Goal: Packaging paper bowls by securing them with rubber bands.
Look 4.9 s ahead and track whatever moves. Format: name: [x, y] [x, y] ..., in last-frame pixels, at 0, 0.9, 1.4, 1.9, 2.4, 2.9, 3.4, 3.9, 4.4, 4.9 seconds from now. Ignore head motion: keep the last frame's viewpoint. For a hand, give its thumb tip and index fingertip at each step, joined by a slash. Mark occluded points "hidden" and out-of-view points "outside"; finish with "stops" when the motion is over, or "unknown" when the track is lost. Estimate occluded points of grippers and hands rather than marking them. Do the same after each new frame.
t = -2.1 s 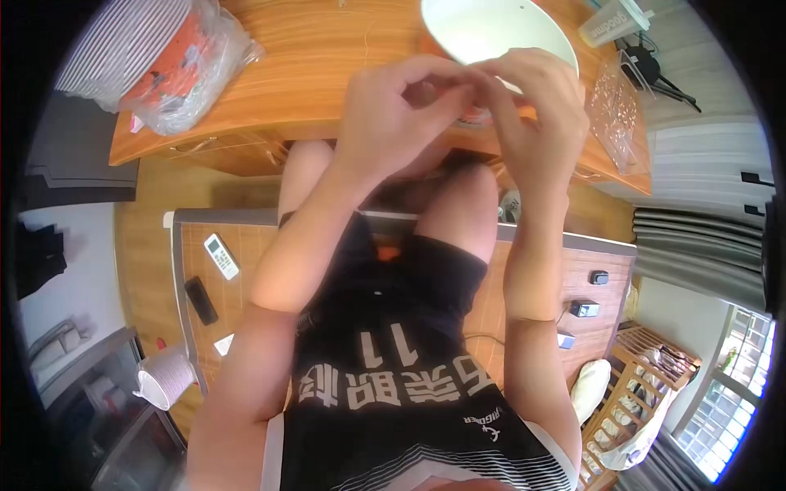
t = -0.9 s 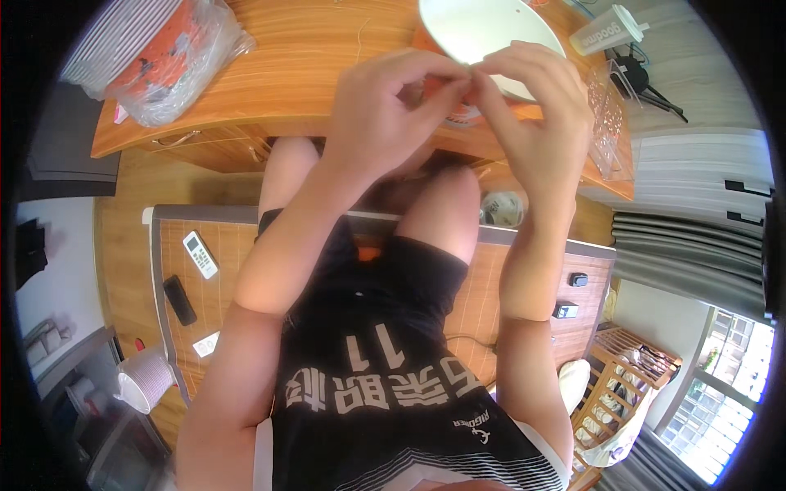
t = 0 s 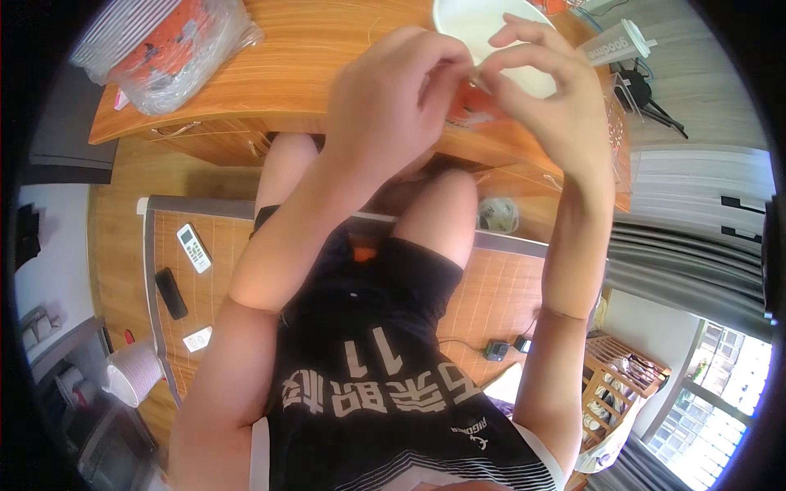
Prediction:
orange and white paper bowl: [489, 52] [498, 66] [503, 79] [503, 62] [504, 53] [490, 68] [523, 57] [489, 63] [501, 73] [501, 73]
thin tan twine string: hidden hidden hidden [466, 67] [453, 68] [418, 34] outside [418, 22] [422, 37] [437, 39]
left hand: [460, 71]/[461, 67] [464, 75]/[458, 62] [471, 71]/[462, 56] [451, 40]/[449, 34] [447, 50]/[449, 39] [370, 3]/outside outside [316, 65]/[332, 31] [330, 69]/[354, 27] [387, 189]/[384, 120]
right hand: [493, 77]/[488, 63] [499, 74]/[481, 71] [492, 64]/[477, 66] [487, 99]/[482, 65] [463, 75]/[467, 75] [528, 122]/[525, 107] [459, 122]/[461, 81] [559, 108]/[554, 78] [356, 160]/[383, 114] [409, 190]/[412, 179]

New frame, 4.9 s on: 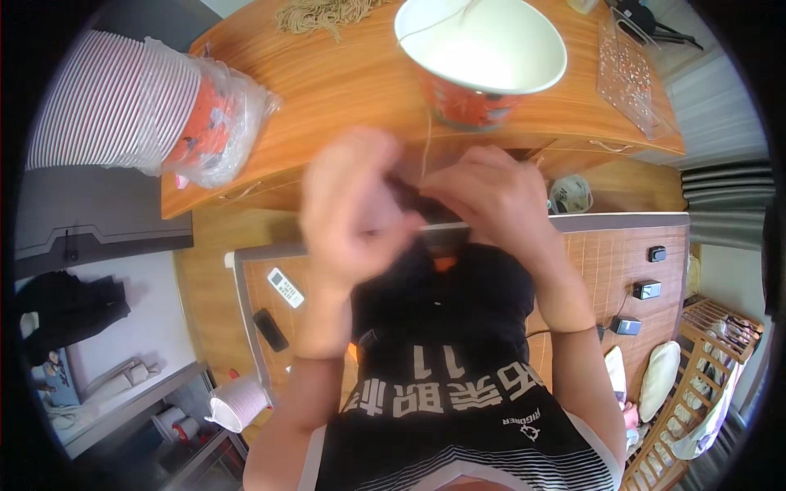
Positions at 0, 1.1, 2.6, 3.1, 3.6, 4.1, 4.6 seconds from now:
orange and white paper bowl: [479, 59] [476, 58] [448, 49] [479, 60] [470, 53] [428, 38] [418, 34]
thin tan twine string: [411, 55] [402, 48] [406, 38] [419, 38] [400, 37] [384, 40] [370, 29]
left hand: [418, 202]/[390, 146] [446, 124]/[443, 123] [435, 110]/[431, 102] [407, 85]/[423, 92] [419, 97]/[426, 94] [420, 88]/[426, 87] [407, 85]/[413, 79]
right hand: [443, 197]/[442, 186] [498, 104]/[494, 92] [468, 75]/[472, 70] [442, 133]/[434, 113] [444, 117]/[444, 97] [443, 93]/[422, 82] [426, 80]/[404, 79]

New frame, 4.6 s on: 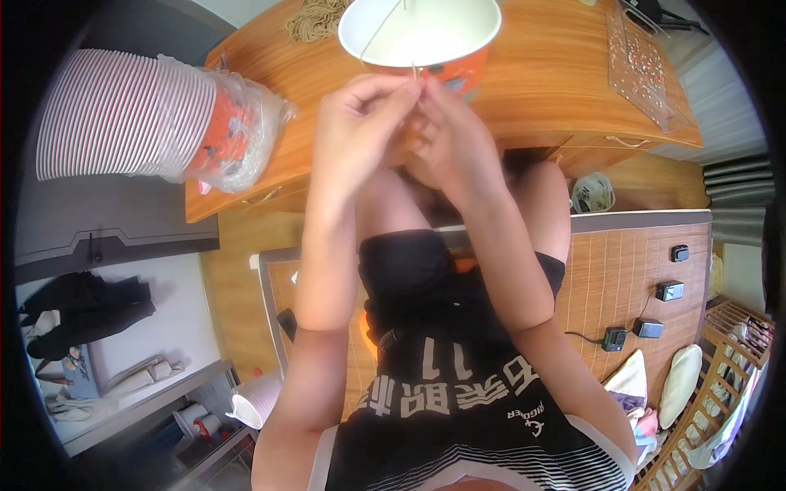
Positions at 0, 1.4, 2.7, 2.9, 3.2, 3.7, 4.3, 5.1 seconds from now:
orange and white paper bowl: [421, 37] [447, 35] [445, 38] [445, 39] [450, 44] [455, 41] [446, 39] [442, 37]
thin tan twine string: [375, 36] [391, 35] [389, 33] [389, 33] [394, 39] [406, 39] [400, 42] [397, 44]
left hand: [414, 88]/[421, 81] [421, 83]/[422, 80] [426, 88]/[424, 82] [425, 76]/[424, 71] [432, 92]/[433, 85] [447, 92]/[447, 78] [442, 90]/[439, 81] [442, 93]/[440, 81]
right hand: [434, 82]/[413, 82] [435, 94]/[439, 84] [430, 99]/[430, 91] [443, 102]/[445, 89] [465, 100]/[459, 79] [470, 79]/[465, 69] [462, 89]/[451, 75] [458, 71]/[453, 62]

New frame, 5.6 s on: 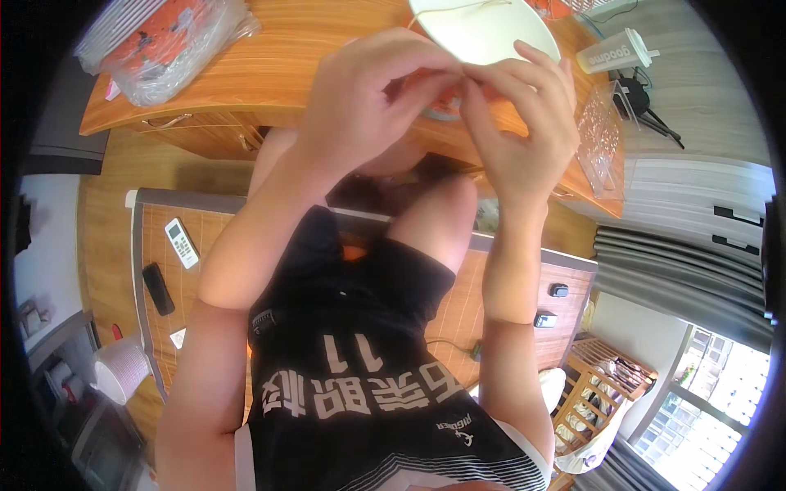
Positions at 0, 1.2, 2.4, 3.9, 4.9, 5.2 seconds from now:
left hand: [439, 79]/[452, 65] [460, 77]/[473, 64] unknown
right hand: [472, 85]/[472, 68] [489, 75]/[477, 69] unknown

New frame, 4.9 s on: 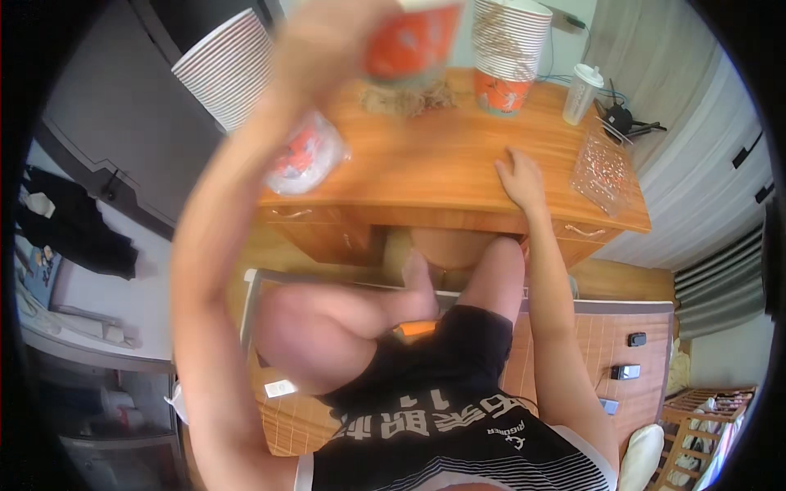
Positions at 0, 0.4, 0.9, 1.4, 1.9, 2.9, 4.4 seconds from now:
orange and white paper bowl: [408, 39] [434, 129] [448, 146] [448, 146] [454, 138] [457, 126] [425, 136]
left hand: [355, 23]/[354, 10] [426, 148]/[434, 135] [361, 264]/[370, 253] [465, 371]/[459, 362] [393, 345]/[392, 339] [300, 245]/[291, 230] [438, 185]/[422, 180]
right hand: [494, 161]/[504, 146] [540, 213]/[550, 194] [594, 243]/[593, 232] [606, 94]/[605, 86] [494, 154]/[480, 141] [491, 164]/[477, 157] [472, 179]/[462, 172]

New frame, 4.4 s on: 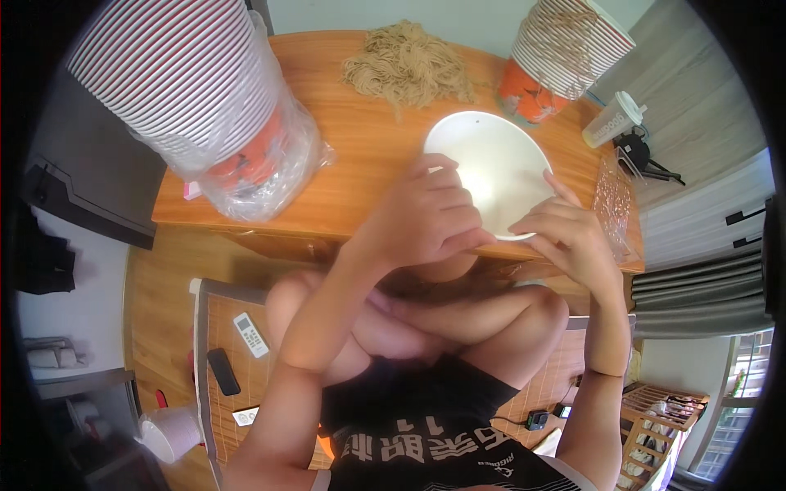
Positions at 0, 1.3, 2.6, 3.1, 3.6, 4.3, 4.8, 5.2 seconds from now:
thin tan twine string: hidden hidden [484, 295] [486, 302] [482, 286] [485, 298] [493, 285] [481, 250]
left hand: [488, 242]/[465, 229] [399, 65]/[390, 67] [462, 301]/[472, 294] [468, 302]/[479, 298] [471, 293]/[475, 284] [475, 303]/[476, 285] [465, 282]/[468, 276] [465, 258]/[461, 258]
right hand: [526, 238]/[519, 229] [631, 256]/[635, 249] [492, 311]/[499, 269] [490, 313]/[491, 285] [474, 313]/[493, 277] [486, 309]/[496, 292] [493, 289]/[510, 281] [519, 242]/[520, 233]

